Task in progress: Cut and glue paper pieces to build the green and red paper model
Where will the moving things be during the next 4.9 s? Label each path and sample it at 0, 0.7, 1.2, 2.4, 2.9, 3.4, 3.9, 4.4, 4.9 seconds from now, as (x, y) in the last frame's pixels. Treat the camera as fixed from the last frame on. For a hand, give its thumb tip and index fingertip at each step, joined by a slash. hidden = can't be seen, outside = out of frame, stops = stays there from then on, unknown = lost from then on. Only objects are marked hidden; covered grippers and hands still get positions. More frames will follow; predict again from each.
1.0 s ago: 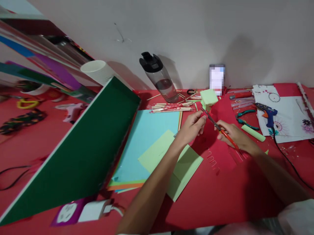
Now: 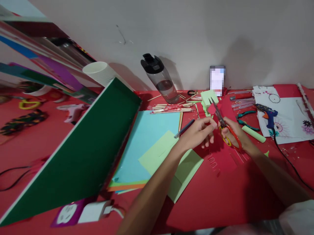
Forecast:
left hand: (221, 124)/(214, 130) (211, 112)/(208, 120) (212, 113)/(209, 121) (211, 116)/(208, 122) (210, 117)/(208, 123) (210, 119)/(207, 126) stops
right hand: (221, 129)/(219, 129) (213, 135)/(216, 133) (214, 136)/(216, 133) (214, 137)/(217, 133) (215, 137)/(218, 134) stops

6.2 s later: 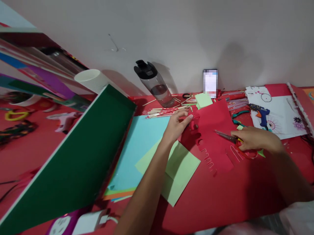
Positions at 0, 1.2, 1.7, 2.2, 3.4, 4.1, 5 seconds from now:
scissors with yellow and orange handles: (235, 140) (243, 146) (240, 148) (246, 154) stops
red paper sheet with cutouts: (217, 140) (226, 173) stops
light green paper roll: (240, 128) (240, 128) (240, 128) hidden (222, 129) (226, 131) (226, 136)
small red paper circle: (190, 114) hidden hidden hidden (219, 126) (226, 131) (225, 135)
left hand: (193, 115)/(187, 121) (211, 141)/(205, 145) (205, 140)/(203, 143) (208, 146)/(207, 149) (209, 129)/(221, 122) (220, 137)/(228, 122) (222, 135)/(230, 125)
right hand: (242, 146)/(239, 143) (240, 153)/(239, 147) (240, 154)/(237, 146) unknown

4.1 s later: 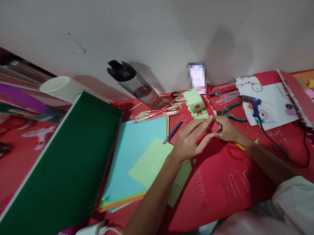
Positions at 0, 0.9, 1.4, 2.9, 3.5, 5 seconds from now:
scissors with yellow and orange handles: (235, 148) (235, 148) (235, 148) (235, 148) (240, 141) (247, 146)
light green paper roll: (218, 127) (219, 131) hidden hidden (230, 122) (230, 122)
dark blue-grey pen: (173, 132) (173, 132) (173, 132) (173, 132) (173, 132) (171, 124)
left hand: (211, 134)/(216, 117) (213, 131)/(220, 119) (217, 137)/(219, 128) (197, 141)/(196, 144) (198, 143)/(198, 148) (171, 130)/(167, 126)

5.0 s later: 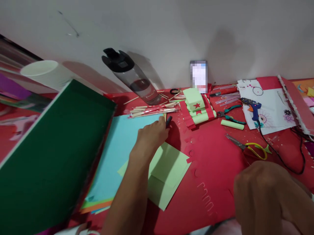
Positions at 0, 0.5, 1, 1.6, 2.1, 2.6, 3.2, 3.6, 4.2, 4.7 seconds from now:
dark blue-grey pen: (168, 122) (168, 116) (178, 109) (208, 129) (207, 130) (211, 123) (217, 128) (238, 135) (214, 138) (215, 133)
small clear pen cap: hidden hidden hidden (203, 132) (204, 132) (193, 132) (183, 132) (175, 132) stops
left hand: (168, 129)/(163, 124) (164, 125)/(163, 123) (176, 117)/(176, 115) (207, 133)/(212, 126) (208, 132)/(207, 140) (188, 133)/(187, 134) (183, 135)/(182, 133) (206, 153)/(202, 137) (204, 155)/(202, 137) (209, 157)/(208, 143)

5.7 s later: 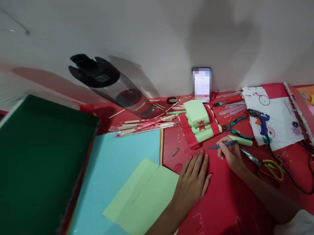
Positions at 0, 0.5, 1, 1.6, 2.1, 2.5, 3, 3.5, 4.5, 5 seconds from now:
red paper sheet with cutouts: (223, 196) (223, 196) (223, 196) (222, 201) (223, 203) (223, 203) (223, 202) stops
dark blue-grey pen: (223, 145) (225, 144) (223, 155) (216, 147) (218, 148) (218, 148) (218, 147) (217, 148) (215, 148) (216, 153)
left hand: (208, 173)/(210, 155) (204, 167)/(202, 151) (203, 163)/(199, 156) (208, 172)/(206, 168) (192, 168)/(206, 158) (196, 169)/(204, 156) (202, 170)/(205, 154) (193, 167)/(195, 167) (199, 176)/(207, 164) (203, 175)/(210, 170)
right hand: (219, 142)/(218, 145) (222, 141)/(220, 146) (217, 158)/(210, 159) (216, 153)/(210, 153) (222, 159)/(214, 158) (221, 160)/(215, 158) (219, 159)/(214, 156) (217, 155)/(212, 154) (213, 155)/(207, 153) (215, 155)/(205, 155)

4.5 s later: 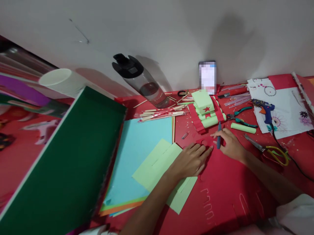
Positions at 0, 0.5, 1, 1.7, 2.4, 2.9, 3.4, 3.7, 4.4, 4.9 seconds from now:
dark blue-grey pen: (219, 135) (220, 140) (221, 140) (230, 136) (225, 135) (225, 136) stops
right hand: (218, 142)/(211, 139) (220, 142)/(210, 141) (220, 141)/(211, 140) (224, 136)/(217, 132) (218, 135)/(219, 136) (218, 137)/(220, 137) (219, 137)/(221, 138) (218, 137)/(220, 138) (219, 138)/(221, 138) (219, 139)/(222, 139)

